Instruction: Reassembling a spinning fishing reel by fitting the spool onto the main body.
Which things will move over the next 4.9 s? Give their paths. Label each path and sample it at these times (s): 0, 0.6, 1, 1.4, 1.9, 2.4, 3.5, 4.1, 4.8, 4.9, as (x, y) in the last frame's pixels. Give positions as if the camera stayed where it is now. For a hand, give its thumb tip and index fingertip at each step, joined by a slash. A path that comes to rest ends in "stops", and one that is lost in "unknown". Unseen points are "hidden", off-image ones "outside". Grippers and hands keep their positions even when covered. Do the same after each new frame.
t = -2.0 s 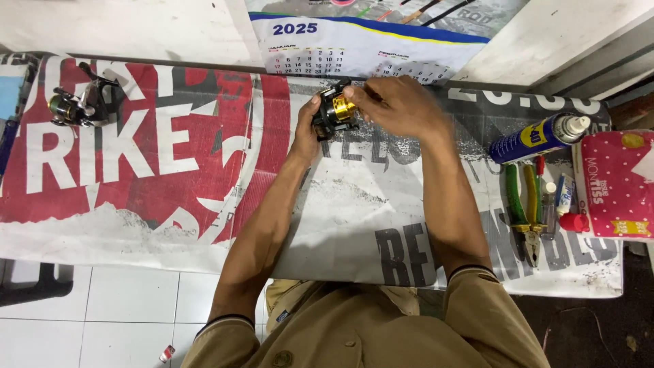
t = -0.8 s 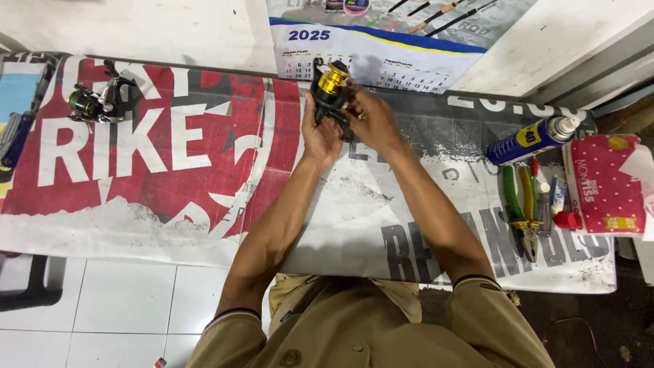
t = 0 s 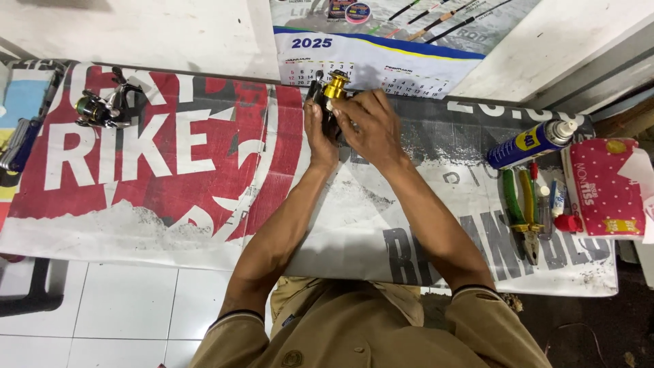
black spinning reel with gold spool: (329, 97) (333, 100) (335, 99) (335, 97) (332, 103) (341, 112) (325, 108) (331, 106) (329, 107) (326, 107)
small crumpled white tissue: (330, 105) (335, 109) (334, 108) (353, 108) (354, 116) (362, 111) (348, 124) (345, 132) (355, 117) (351, 117)
left hand: (316, 105)/(326, 98) (318, 110)/(326, 101) (321, 111)/(327, 99) (325, 110)/(332, 96) (312, 107)/(324, 98) (326, 103)/(341, 109) (307, 103)/(340, 101) (312, 102)/(342, 99) (308, 103)/(333, 107) (306, 98)/(332, 102)
right hand: (341, 109)/(331, 104) (346, 119)/(335, 110) (348, 117)/(335, 110) (362, 116)/(354, 113) (363, 122)/(354, 113) (356, 110)/(352, 104) (341, 124)/(337, 113) (339, 125)/(335, 124) (346, 114)/(344, 106) (346, 118)/(342, 110)

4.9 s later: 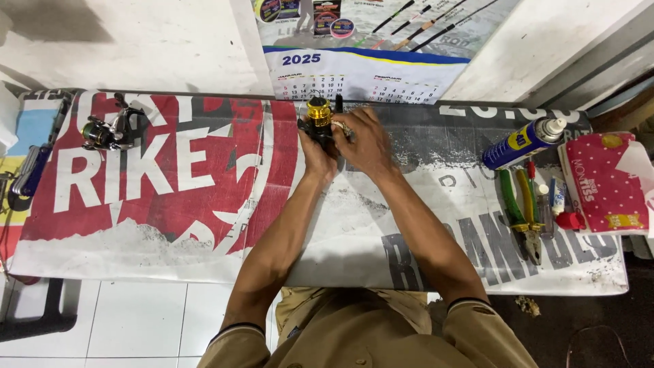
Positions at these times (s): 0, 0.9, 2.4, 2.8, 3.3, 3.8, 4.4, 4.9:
small crumpled white tissue: (342, 128) (344, 141) (343, 137) (343, 132) hidden hidden hidden hidden
left hand: (298, 112)/(324, 114) (291, 118)/(325, 108) (284, 122)/(329, 119) (285, 121)/(328, 115) (303, 119)/(327, 108) (306, 103)/(334, 112) (298, 101)/(314, 114) (301, 97)/(318, 98)
right hand: (337, 129)/(333, 122) (336, 134)/(332, 130) (343, 139)/(341, 131) (344, 132)/(333, 137) (324, 136)/(319, 80) (328, 128)/(317, 102) (340, 122)/(332, 96) (342, 126)/(330, 98)

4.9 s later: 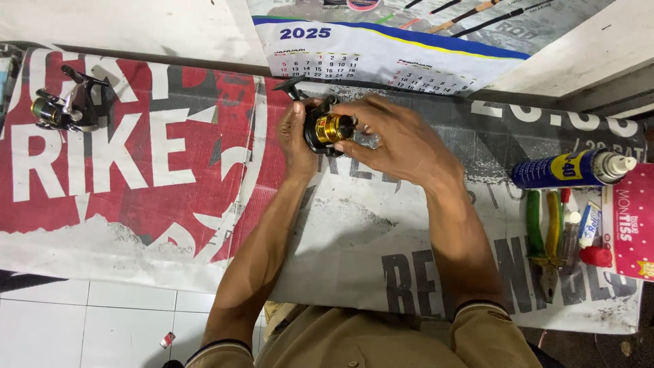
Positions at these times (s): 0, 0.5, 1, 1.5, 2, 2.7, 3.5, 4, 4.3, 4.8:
black spinning reel with gold spool: (326, 128) (326, 132) (327, 129) (329, 129) (344, 129) (339, 129) (347, 131) (313, 117) (285, 104) (294, 95)
left hand: (299, 102)/(321, 102) (310, 115)/(321, 112) (304, 107)/(321, 107) (312, 117)/(321, 115) (328, 130)/(353, 122) (313, 118)/(341, 134) (330, 123)/(339, 133) (290, 114)/(320, 126) (265, 107)/(301, 95) (276, 113)/(288, 88)
right hand: (348, 149)/(336, 112) (349, 128)/(359, 130) (350, 147)/(341, 115) (353, 127)/(352, 118) (357, 111)/(351, 89) (349, 111)/(343, 99) (360, 114)/(358, 110) (364, 90)/(368, 91) (316, 135)/(312, 104) (333, 111)/(330, 99)

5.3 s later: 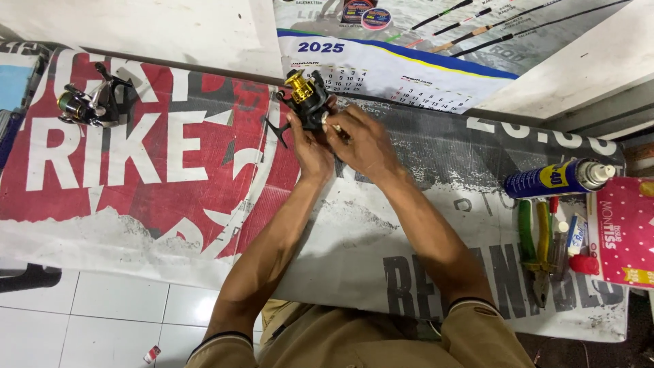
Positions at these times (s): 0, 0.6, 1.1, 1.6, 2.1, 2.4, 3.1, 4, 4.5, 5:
black spinning reel with gold spool: (308, 99) (310, 97) (309, 98) (311, 94) (308, 96) (315, 98) (326, 100) (321, 101) (310, 96) (313, 96)
small crumpled white tissue: (327, 121) (311, 121) (344, 128) (315, 119) (324, 122) (334, 111) hidden (348, 103) (337, 120) (317, 118)
left hand: (294, 112)/(305, 90) (299, 118)/(310, 91) (295, 120)/(306, 96) (311, 114)/(331, 93) (303, 118)/(315, 93) (300, 118)/(314, 93) (333, 130)/(343, 125) (311, 126)/(317, 110) (297, 116)/(308, 95) (283, 145)/(302, 102)
right hand: (328, 131)/(325, 123) (320, 134)/(319, 131) (336, 118)/(328, 106) (328, 132)/(325, 125) (334, 127)/(329, 122) (343, 117)/(332, 108) (336, 123)/(325, 109) (359, 108)/(348, 104) (336, 119)/(329, 110) (327, 134)/(318, 121)

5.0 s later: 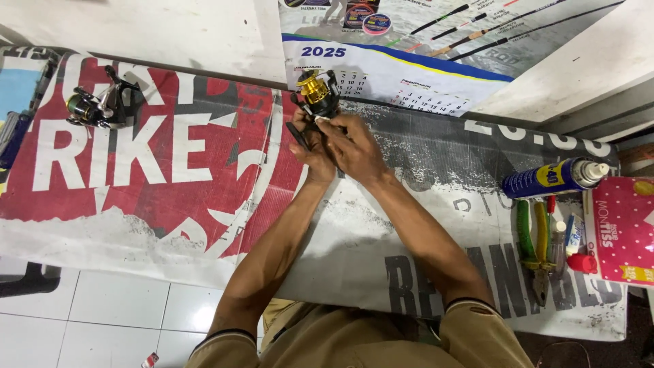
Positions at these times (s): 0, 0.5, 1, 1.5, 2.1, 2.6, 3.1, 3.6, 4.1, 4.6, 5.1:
black spinning reel with gold spool: (317, 98) (314, 98) (316, 99) (321, 99) (318, 99) (312, 97) (312, 101) (315, 106) (315, 109) stops
small crumpled white tissue: (320, 120) (325, 122) (324, 122) hidden hidden (322, 123) (333, 125) (342, 133) (343, 132) (331, 136) (330, 136)
left hand: (287, 145)/(306, 104) (308, 133)/(319, 104) (303, 145)/(316, 109) (254, 183)/(269, 145) (298, 167)/(313, 120) (290, 166)/(324, 115) (286, 126)/(304, 98) (293, 115)/(310, 94) (289, 110)/(319, 90) (313, 118)/(332, 112) (316, 113)/(331, 113)
right hand: (330, 136)/(321, 123) (333, 131)/(326, 119) (330, 133)/(323, 124) (329, 137)/(315, 124) (325, 139)/(312, 126) (335, 135)/(325, 125) (338, 132)/(333, 126) (341, 129)/(333, 123) (342, 127)/(335, 121) (338, 140)/(329, 133) (341, 145)/(329, 135)

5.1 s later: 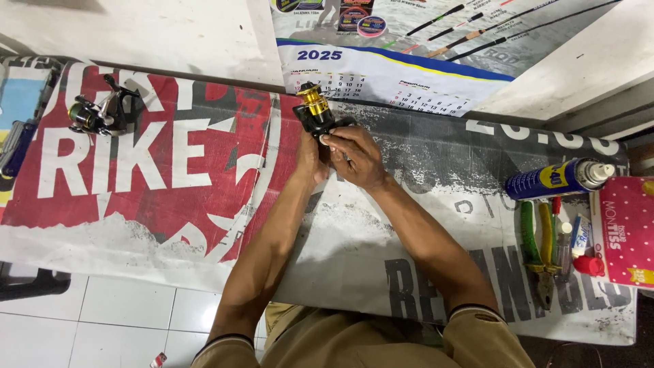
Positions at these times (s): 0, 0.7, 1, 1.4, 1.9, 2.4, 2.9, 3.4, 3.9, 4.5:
black spinning reel with gold spool: (317, 113) (313, 115) (317, 117) (316, 117) (315, 117) (306, 118) (305, 119) (301, 118) (306, 114) (315, 110)
small crumpled white tissue: (326, 139) (323, 140) (345, 146) (348, 144) (351, 140) (338, 152) (322, 134) (330, 142) (337, 151) (346, 142)
left hand: (313, 115)/(328, 115) (317, 128)/(328, 123) (317, 129)/(330, 122) (317, 129)/(332, 121) (312, 128)/(331, 117) (300, 128)/(321, 114) (295, 127)/(321, 112) (292, 121)/(317, 109) (305, 121)/(322, 111) (316, 122)/(327, 116)
right hand: (337, 148)/(324, 138) (330, 146)/(321, 139) (332, 139)/(332, 133) (333, 133)/(334, 130) (337, 129)/(338, 123) (329, 144)/(324, 135) (330, 146)/(321, 136) (327, 145)/(319, 131) (328, 141)/(325, 134) (331, 134)/(334, 121)

